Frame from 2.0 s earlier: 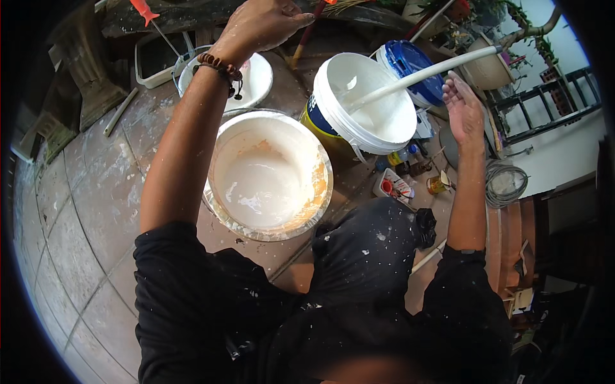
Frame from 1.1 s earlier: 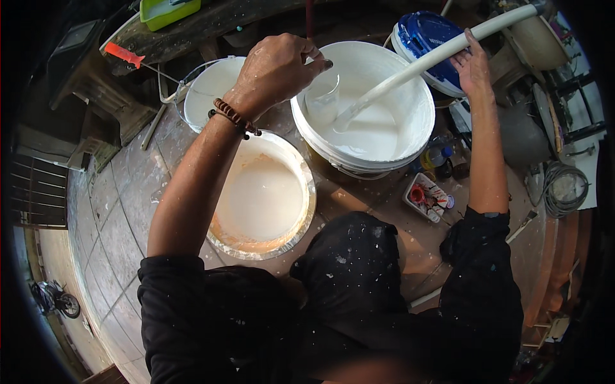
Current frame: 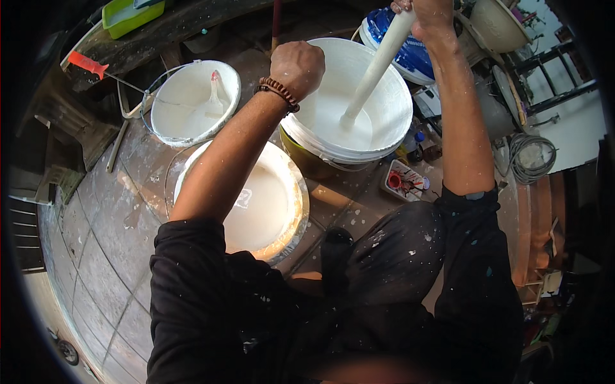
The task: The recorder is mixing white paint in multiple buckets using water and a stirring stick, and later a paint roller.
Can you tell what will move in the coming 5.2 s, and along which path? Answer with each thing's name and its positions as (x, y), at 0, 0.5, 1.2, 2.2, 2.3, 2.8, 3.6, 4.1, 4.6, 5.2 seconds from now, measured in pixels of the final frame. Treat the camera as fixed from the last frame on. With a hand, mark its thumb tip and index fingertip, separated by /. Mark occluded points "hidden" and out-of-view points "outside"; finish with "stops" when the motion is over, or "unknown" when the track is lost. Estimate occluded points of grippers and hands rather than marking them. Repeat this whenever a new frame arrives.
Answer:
long white stirring pipe: (382, 58) (367, 43) (390, 55) (383, 56) (383, 57) (392, 68) (384, 54) (396, 70) (412, 81) (379, 71)
left hand: (306, 65)/(303, 66) (305, 61)/(303, 64) (311, 56)/(306, 59) (317, 46)/(314, 49) (315, 47)/(310, 50) (316, 44)/(312, 47) (316, 40)/(314, 43) (320, 39)/(315, 43) (316, 43)/(312, 45) (313, 42)/(309, 46)
right hand: outside outside outside outside outside outside outside outside/(444, 4) outside outside

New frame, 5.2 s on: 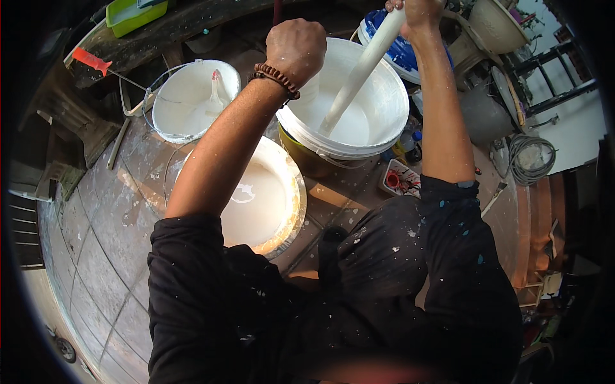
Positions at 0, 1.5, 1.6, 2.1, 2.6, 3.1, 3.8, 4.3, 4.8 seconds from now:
long white stirring pipe: (368, 61) (362, 48) (371, 49) (371, 59) (359, 51) (374, 61) outside (413, 40) (457, 101)
clear plastic cup: (307, 93) (313, 99) (310, 94) (312, 90) (314, 96) (305, 103) (316, 107) stops
left hand: (311, 41)/(307, 45) (312, 41)/(309, 45) (314, 37)/(311, 40) (313, 34)/(311, 36) (314, 36)/(311, 40) (308, 56)/(304, 58) (217, 52)/(216, 31) unknown
right hand: outside outside outside outside outside outside outside (379, 28)/(387, 47) (385, 140)/(378, 151)

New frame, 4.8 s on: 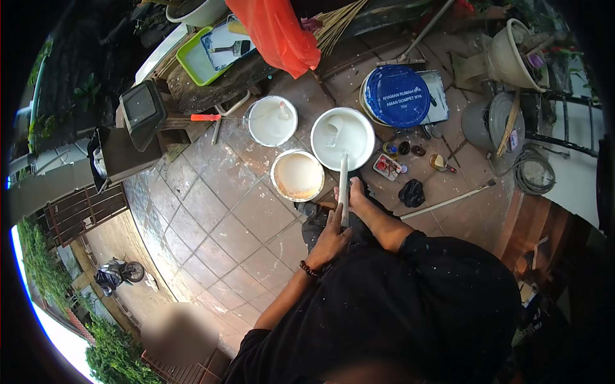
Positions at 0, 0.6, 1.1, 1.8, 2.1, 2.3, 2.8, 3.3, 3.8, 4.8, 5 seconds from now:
long white stirring pipe: (344, 190) (353, 193) (339, 194) (350, 188) (357, 186) (360, 190) (355, 185) (352, 186) (350, 185) (352, 197) (351, 196)
left hand: (350, 231)/(344, 206) (363, 222)/(360, 217) (359, 227)/(348, 226) (377, 235)/(350, 221) (378, 223)/(362, 211) (381, 226)/(363, 217) (372, 226)/(354, 207) (372, 235)/(361, 230) (369, 246)/(349, 219) (356, 257)/(353, 228) (355, 256)/(348, 226)
right hand: (341, 181)/(341, 180) (342, 177)/(344, 180) (329, 186)/(329, 190) (342, 174)/(340, 182) (348, 168)/(347, 173) (352, 176)/(351, 179) (344, 170)/(346, 174) (340, 175)/(344, 174) (343, 177)/(344, 177) (351, 180)/(346, 186) (349, 178)/(344, 185)

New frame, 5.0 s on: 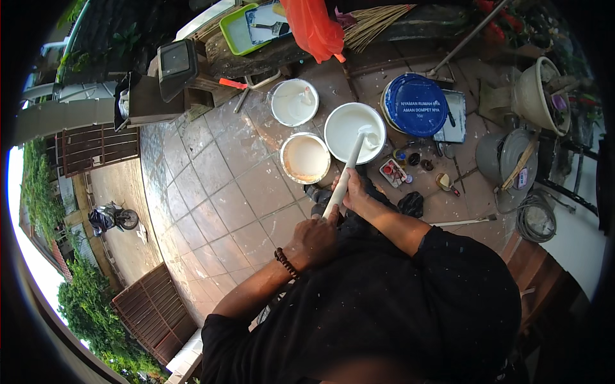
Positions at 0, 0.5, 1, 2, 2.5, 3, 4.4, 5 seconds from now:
long white stirring pipe: (344, 180) (350, 166) (331, 177) (323, 176) (315, 183) (317, 188) (323, 195) (321, 197)
clear plastic cup: (370, 137) (370, 137) (370, 137) (361, 135) (357, 137) (357, 124) stops
left hand: (331, 234)/(333, 204) (345, 209)/(332, 191) (297, 231)/(297, 204) (285, 244)/(287, 214) (286, 253)/(284, 231) (294, 257)/(289, 228) (304, 255)/(300, 239) (301, 261)/(299, 243)
right hand: (349, 166)/(343, 172) (348, 153)/(346, 159) (359, 169)/(360, 174) (374, 151)/(375, 152) (370, 142)/(373, 142) (357, 148)/(365, 144) (362, 160)/(364, 158) (366, 151)/(358, 160)

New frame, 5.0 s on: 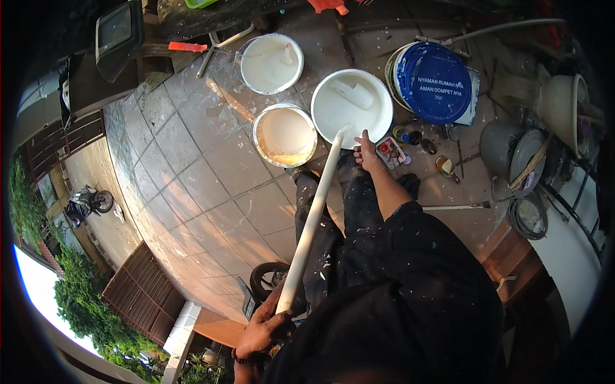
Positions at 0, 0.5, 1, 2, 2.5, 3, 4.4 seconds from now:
long white stirring pipe: (312, 220) (323, 215) (339, 211) (358, 200) (364, 213) (373, 203) (366, 185)
left hand: (292, 315)/(286, 284) (302, 310)/(297, 283) (332, 261)/(336, 248) (346, 216)/(336, 218) (357, 209)/(373, 185) (380, 209)/(383, 196) (372, 200)/(375, 190)
right hand: (364, 130)/(353, 139) (365, 136)/(348, 148) (353, 154)/(357, 169) (357, 202)/(354, 205) (363, 248)/(366, 235) (383, 253)/(389, 237) (373, 243)/(386, 222)

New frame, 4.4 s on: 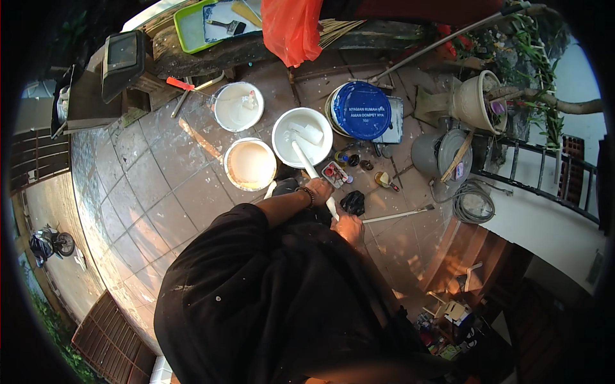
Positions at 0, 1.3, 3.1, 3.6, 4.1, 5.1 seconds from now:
long white stirring pipe: (319, 184) (322, 182) (329, 181) (323, 184) (337, 176) (341, 175)
left hand: (325, 199)/(326, 193) (329, 199)/(329, 191) (339, 196)/(343, 190) (335, 195)/(335, 191) (345, 187)/(347, 183) (348, 185)/(349, 180)
right hand: (333, 221)/(339, 204) (332, 218)/(342, 204) (346, 217)/(349, 209) (349, 210)/(347, 195) (354, 206)/(357, 201) (357, 197)/(360, 194)

